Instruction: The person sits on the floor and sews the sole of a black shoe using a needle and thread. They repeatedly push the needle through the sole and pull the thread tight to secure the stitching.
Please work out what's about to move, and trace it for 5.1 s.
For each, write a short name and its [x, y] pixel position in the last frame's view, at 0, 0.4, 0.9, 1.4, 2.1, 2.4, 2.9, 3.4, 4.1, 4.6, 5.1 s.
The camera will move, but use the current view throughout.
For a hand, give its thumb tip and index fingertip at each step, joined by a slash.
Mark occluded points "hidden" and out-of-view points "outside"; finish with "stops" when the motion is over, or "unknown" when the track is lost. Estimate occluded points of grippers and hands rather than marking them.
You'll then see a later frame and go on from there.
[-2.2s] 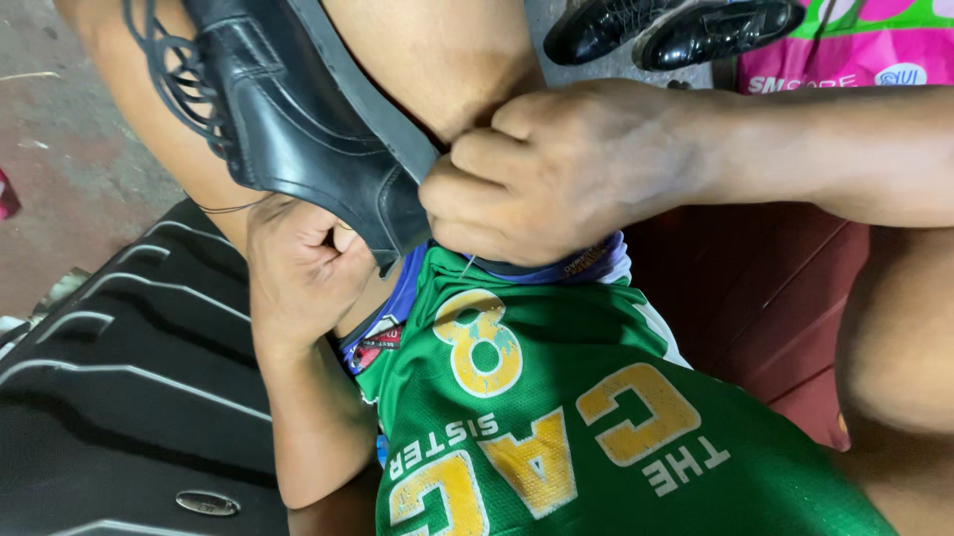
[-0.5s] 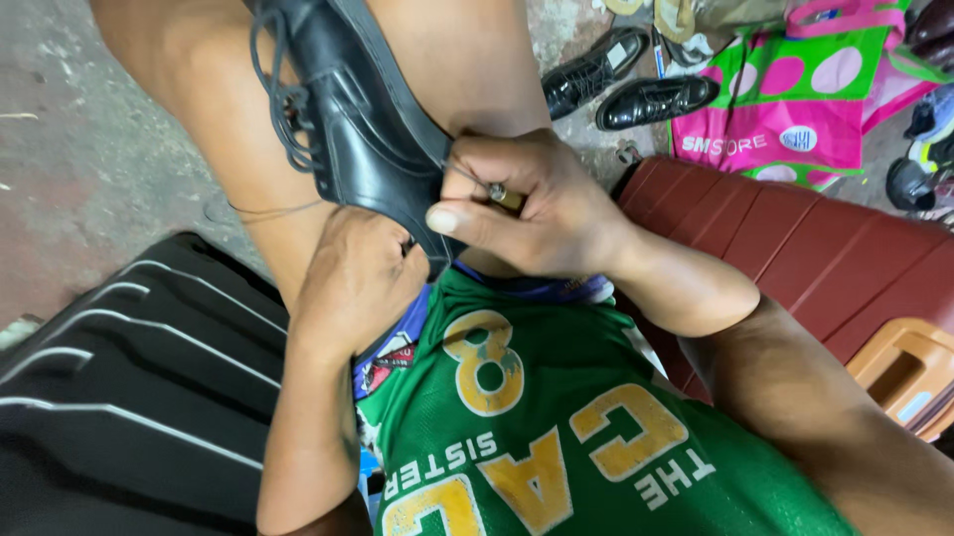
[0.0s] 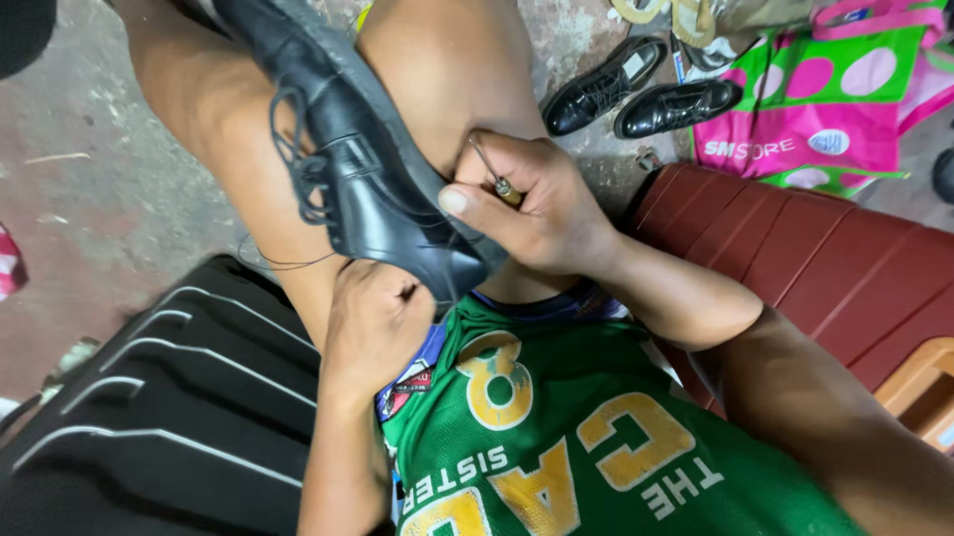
black leather lace-up shoe: [355, 149] [348, 136] [342, 141] [341, 137] [344, 151] [344, 143] [359, 151] [375, 140] [352, 144] [348, 147] [344, 156]
sewing awl with brass-colored handle: [501, 185] [667, 71] [502, 243] [499, 241] [495, 239] [485, 238] [507, 228] [522, 216] [496, 229] [489, 234] [559, 211]
thin black thread: [291, 264] [548, 178] [293, 243] [281, 248] [281, 241] [279, 232] [308, 296] [376, 300] [287, 239] [281, 246] [501, 229]
left hand: [427, 276]/[422, 282] [434, 269]/[412, 290] [428, 257]/[404, 293] [436, 250]/[404, 300] [430, 255]/[406, 299] [429, 253]/[404, 303] [255, 310]/[265, 314] [340, 313]/[336, 312] [411, 264]/[415, 275] [405, 268]/[396, 286] [381, 274]/[374, 262]
right hand: [455, 199]/[490, 214] [648, 81]/[631, 95] [527, 252]/[482, 227] [526, 267]/[483, 218] [518, 239]/[495, 228] [488, 240]/[495, 232] [481, 236]/[491, 227] [501, 232]/[514, 222] [516, 232]/[509, 220] [497, 244]/[518, 219] [521, 226]/[568, 196]

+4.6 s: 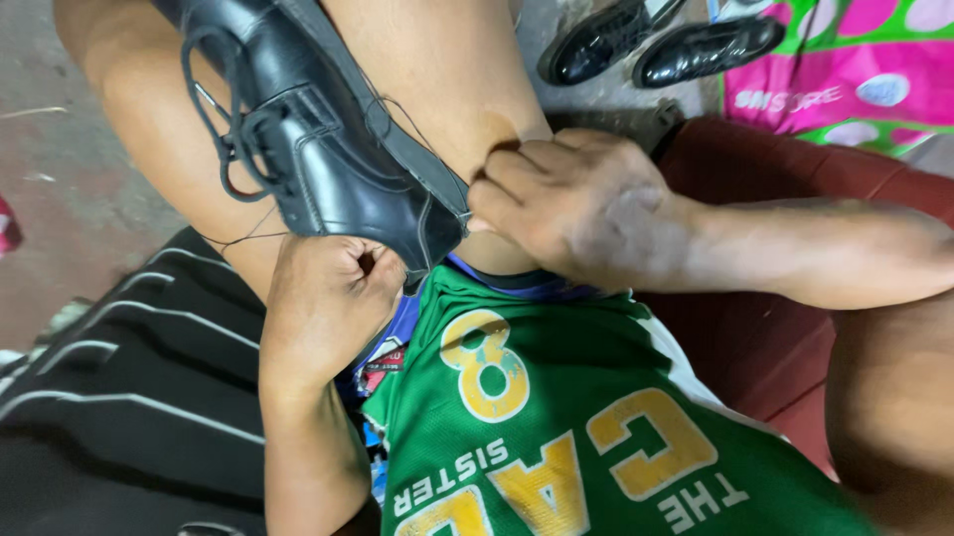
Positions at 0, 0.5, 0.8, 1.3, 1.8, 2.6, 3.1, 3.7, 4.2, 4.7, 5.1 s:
black leather lace-up shoe: [313, 119] [304, 133] [304, 121] [296, 120] [303, 130] [312, 121] [325, 133] [337, 127] [326, 131] [307, 124] [302, 125]
sewing awl with brass-colored handle: [477, 217] [558, 189] [539, 218] [435, 192] [551, 247] [503, 258] [501, 246] [505, 230] [472, 197] [538, 180] [556, 197]
thin black thread: [246, 238] [491, 212] [484, 234] [395, 265] [471, 272] [473, 271] [287, 251] [285, 265] [277, 248] [405, 116] [451, 103]
left hand: [388, 255]/[380, 275] [357, 267]/[349, 253] [469, 268]/[444, 265] [372, 279]/[330, 257] [485, 276]/[422, 199] [485, 280]/[389, 219] [401, 271]/[378, 297] [367, 276]/[365, 276] [391, 270]/[382, 282] [370, 268]/[351, 292] [373, 262]/[350, 299]
right hand: [487, 228]/[510, 200] [514, 207]/[568, 170] [508, 245]/[569, 203] [453, 185]/[392, 145] [514, 281]/[509, 263] [510, 249]/[479, 211] [462, 292]/[449, 210] [485, 285]/[454, 174] [487, 186]/[435, 154] [507, 191]/[494, 171] [474, 179]/[468, 170]

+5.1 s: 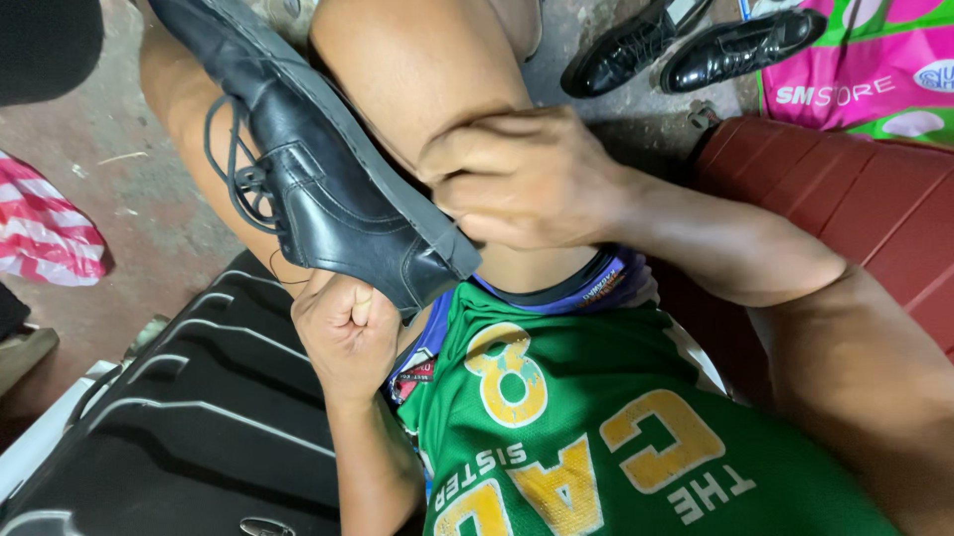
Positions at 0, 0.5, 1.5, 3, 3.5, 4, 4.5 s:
sewing awl with brass-colored handle: [538, 219] [560, 236] [531, 111] [477, 235] [463, 237] [434, 237] [468, 220]
thin black thread: [432, 141] [474, 201] [441, 148] [263, 258] [268, 256] [259, 249] [251, 259]
left hand: [383, 283]/[362, 316] [386, 274]/[380, 271] [388, 290]/[389, 265] [408, 255]/[398, 293] [413, 256]/[410, 262] [397, 263]/[397, 268] [361, 300]/[348, 283]
right hand: [459, 207]/[451, 199] [539, 261]/[545, 250] [535, 134]/[527, 148] [517, 235]/[469, 227] [522, 250]/[473, 229] [455, 247]/[446, 224] [455, 233]/[462, 222]

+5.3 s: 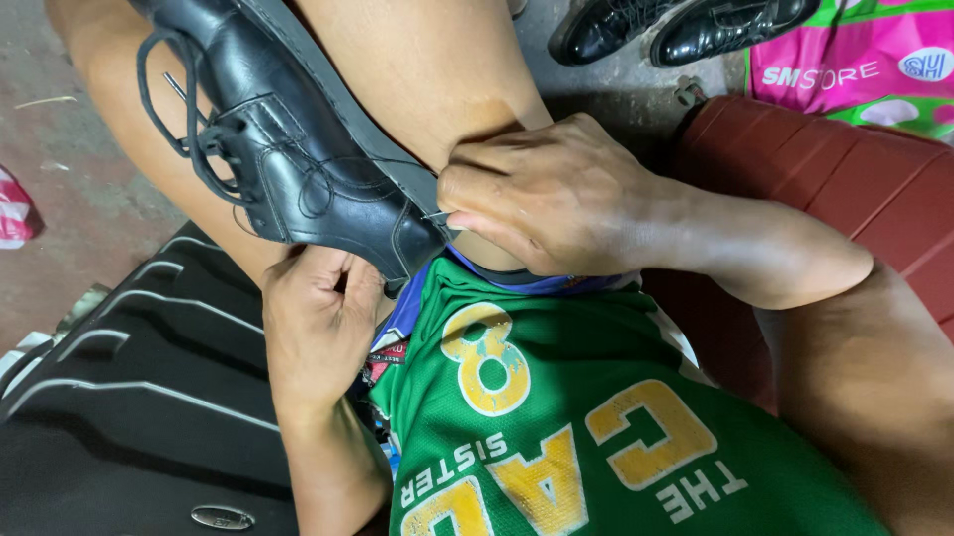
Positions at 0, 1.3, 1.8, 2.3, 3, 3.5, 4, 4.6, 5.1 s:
black leather lace-up shoe: [291, 127] [277, 140] [272, 140] [283, 128] [290, 129] [286, 125] [287, 111] [277, 119] [289, 127]
sewing awl with brass-colored handle: [455, 214] [515, 216] [457, 235] [533, 250] [538, 125] [514, 205] [437, 228] [515, 264] [509, 249]
thin black thread: [313, 186] [438, 215] [364, 274] [471, 269] [437, 134] [464, 167] [399, 257] [446, 252] [463, 264]
left hand: [369, 244]/[365, 257] [440, 251]/[420, 254] [339, 278]/[288, 260] [412, 262]/[375, 197] [457, 258]/[313, 177] [431, 266]/[296, 202] [407, 255]/[277, 205] [425, 253]/[336, 188] [480, 257]/[353, 169]
right hand: [452, 226]/[465, 200] [483, 257]/[534, 204] [448, 221]/[424, 199] [510, 284]/[521, 271] [507, 153]/[503, 104] [502, 220]/[497, 202] [459, 213]/[447, 198] [503, 293]/[498, 280] [488, 190]/[494, 176]

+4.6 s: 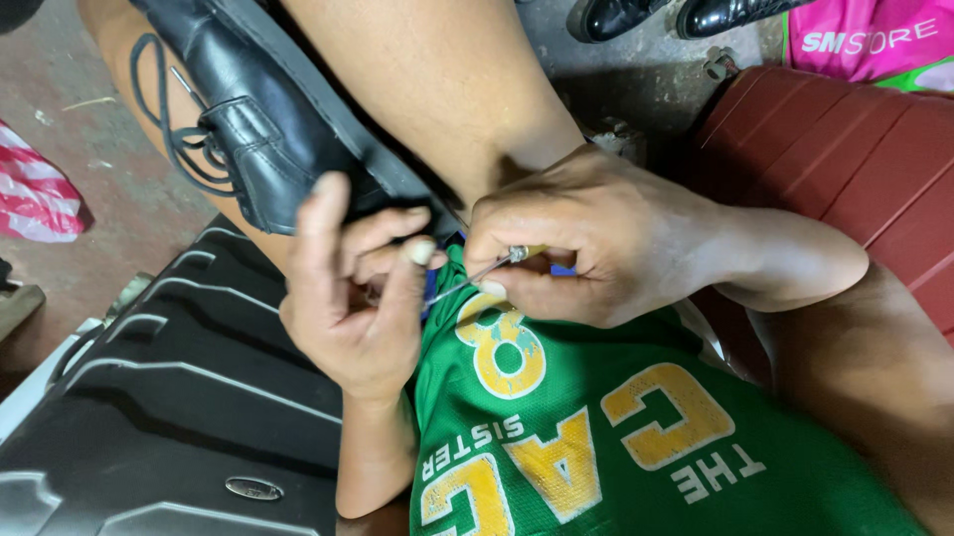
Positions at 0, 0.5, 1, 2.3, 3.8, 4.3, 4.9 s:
black leather lace-up shoe: [276, 112] [284, 120] [292, 121] [317, 131] [313, 126] [299, 120] [310, 124]
sewing awl with brass-colored handle: [513, 255] [509, 239] [506, 225] [508, 197] [410, 180] [524, 73] [453, 200]
thin black thread: [444, 243] [462, 254] [438, 118] [429, 92] [326, 150] [419, 185] [443, 153]
left hand: [426, 243]/[335, 180] [481, 247]/[345, 161] [461, 248]/[345, 166] [368, 244]/[345, 225] [406, 232]/[393, 242] [394, 233]/[383, 223] [406, 234]/[397, 258]
right hand: [500, 284]/[496, 271] [489, 179]/[494, 164] [514, 208]/[477, 172] [493, 254]/[435, 122] [374, 200]/[421, 199] [511, 65]/[497, 76] [514, 224]/[446, 189]

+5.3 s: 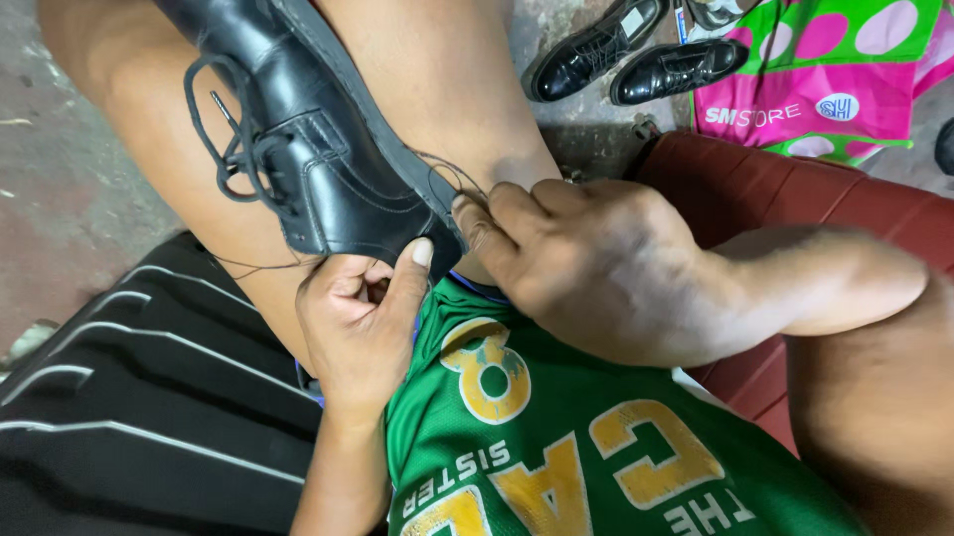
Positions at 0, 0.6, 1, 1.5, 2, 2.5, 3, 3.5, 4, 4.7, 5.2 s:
black leather lace-up shoe: [316, 134] [327, 132] [322, 138] [326, 131] [340, 151] [350, 135] [323, 148] [316, 142] [335, 150] [313, 144] [330, 137]
sewing awl with brass-colored handle: [474, 221] [469, 222] [473, 209] [428, 212] [485, 210] [486, 198] [463, 220] [508, 197] [555, 171] [500, 212] [568, 233]
thin black thread: [444, 171] [446, 160] [446, 161] [284, 251] [270, 312] [241, 226] [417, 155] [422, 156] [493, 190] [428, 269] [491, 263]
left hand: [422, 246]/[410, 276] [420, 238]/[400, 286] [417, 247]/[410, 253] [412, 234]/[408, 246] [208, 333]/[200, 336] [339, 287]/[334, 285] [378, 249]/[384, 264] [381, 258]/[390, 265] [363, 263]/[364, 259] [393, 266]/[370, 260] [453, 260]/[406, 195]
right hand: [498, 256]/[479, 204] [525, 230]/[479, 195] [527, 220]/[476, 201] [465, 221]/[456, 200] [466, 225]/[475, 209] [471, 215]/[488, 199] [480, 232]/[485, 209] [494, 222]/[494, 200] [501, 196]/[568, 147] [479, 255]/[446, 185] [530, 268]/[532, 254]

